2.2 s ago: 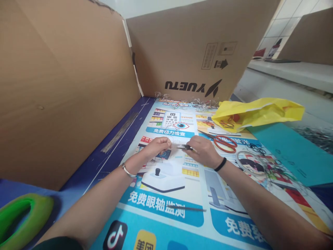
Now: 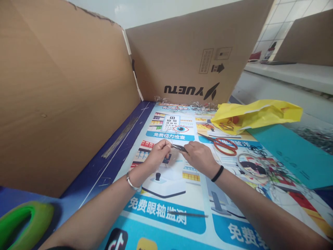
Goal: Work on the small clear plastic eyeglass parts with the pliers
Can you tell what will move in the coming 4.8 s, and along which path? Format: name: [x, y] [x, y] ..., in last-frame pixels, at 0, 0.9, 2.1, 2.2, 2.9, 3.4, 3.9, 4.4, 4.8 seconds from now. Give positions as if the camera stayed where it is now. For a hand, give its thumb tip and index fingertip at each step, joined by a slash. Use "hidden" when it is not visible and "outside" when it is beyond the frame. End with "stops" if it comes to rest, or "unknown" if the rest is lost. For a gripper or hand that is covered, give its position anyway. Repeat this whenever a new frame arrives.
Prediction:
left hand: [171, 147]/[170, 150] [172, 147]/[170, 150] [172, 146]/[171, 149] [172, 145]/[170, 149] [173, 145]/[171, 149] [172, 145]/[171, 150] [172, 145]/[171, 150] [173, 145]/[172, 149] [167, 140]/[168, 143]

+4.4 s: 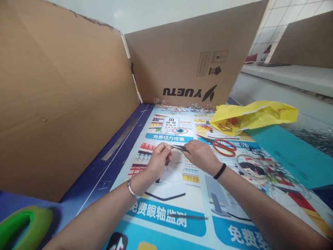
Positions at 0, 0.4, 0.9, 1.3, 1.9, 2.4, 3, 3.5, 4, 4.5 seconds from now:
left hand: [172, 147]/[171, 151] [166, 142]/[167, 145] [173, 147]/[172, 151] [174, 151]/[173, 155] [173, 150]/[172, 154] [174, 152]/[172, 154] [173, 154]/[173, 156] [172, 152]/[171, 154] stops

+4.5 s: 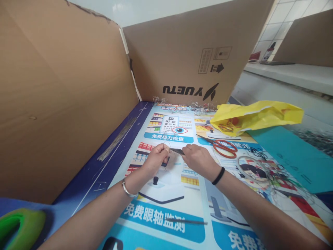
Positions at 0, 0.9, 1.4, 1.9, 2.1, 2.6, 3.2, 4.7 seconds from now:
left hand: [170, 152]/[168, 155] [169, 151]/[168, 153] [170, 149]/[169, 152] [169, 150]/[169, 153] [169, 150]/[169, 153] [170, 150]/[170, 154] [169, 150]/[169, 153] [167, 146]/[167, 146]
right hand: [183, 154]/[185, 154] [180, 155]/[184, 155] [181, 155]/[184, 155] [181, 156]/[183, 155] [181, 156]/[183, 156] [182, 156]/[183, 157] [181, 156]/[183, 157] [171, 161]/[178, 159]

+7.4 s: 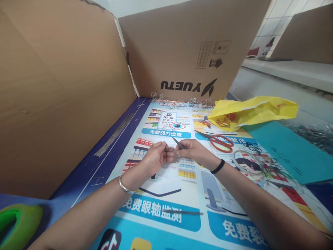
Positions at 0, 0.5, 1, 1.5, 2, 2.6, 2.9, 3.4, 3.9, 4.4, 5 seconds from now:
left hand: [168, 142]/[169, 147] [171, 148]/[170, 146] [176, 151]/[170, 152] [173, 150]/[167, 150] [167, 143]/[163, 146] [166, 143]/[163, 145] [171, 149]/[167, 150] [176, 152]/[172, 152] [176, 154]/[174, 154] [177, 152]/[173, 153] [178, 156]/[172, 157]
right hand: [176, 154]/[177, 153] [178, 153]/[179, 152] [177, 153]/[180, 154] [176, 150]/[179, 153] [172, 155]/[174, 155] [173, 151]/[176, 151] [178, 145]/[180, 147] [176, 152]/[179, 153] [178, 150]/[180, 151] [177, 149]/[181, 151] [175, 151]/[178, 153]

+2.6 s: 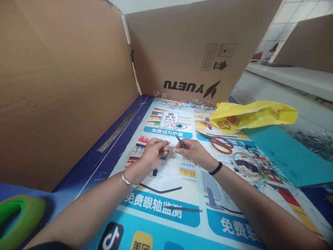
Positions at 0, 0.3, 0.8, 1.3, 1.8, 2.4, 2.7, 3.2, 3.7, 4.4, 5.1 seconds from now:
yellow-handled pliers: [184, 146] [187, 142] [185, 146] [187, 146] [186, 144] [184, 146] [184, 147] [185, 145] [190, 137] [188, 149] [187, 150]
small clear plastic eyeglass part: [172, 149] [176, 152] [178, 154] [179, 154] [179, 153] [178, 153] [177, 154] [177, 152] [173, 145] [173, 146] [177, 150]
left hand: [169, 142]/[166, 144] [174, 148]/[170, 149] [179, 152]/[174, 151] [179, 153]/[177, 153] [179, 151]/[175, 152] [181, 155]/[174, 156] [181, 156]/[177, 158] [180, 151]/[175, 157] [170, 139]/[172, 144] [171, 140]/[172, 145] [174, 143]/[175, 146]
right hand: [175, 150]/[178, 150] [181, 144]/[182, 146] [179, 151]/[181, 152] [181, 149]/[182, 151] [180, 148]/[183, 151] [178, 150]/[180, 152] [177, 151]/[180, 153] [178, 148]/[180, 150] [184, 136]/[182, 141] [182, 150]/[183, 155] [180, 152]/[182, 156]

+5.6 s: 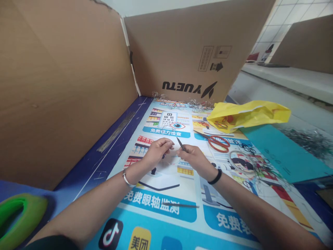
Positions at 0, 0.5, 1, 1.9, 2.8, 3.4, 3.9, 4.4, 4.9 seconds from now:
yellow-handled pliers: [184, 149] [182, 149] [184, 153] [183, 155] [184, 154] [185, 154] [184, 155] stops
right hand: [178, 152]/[180, 156] [176, 152]/[182, 157] [179, 155]/[182, 158] [179, 157]/[182, 159] [180, 157]/[186, 161] [179, 158]/[186, 161] [178, 159]/[183, 162] [178, 160]/[186, 164] [178, 161]/[186, 165]

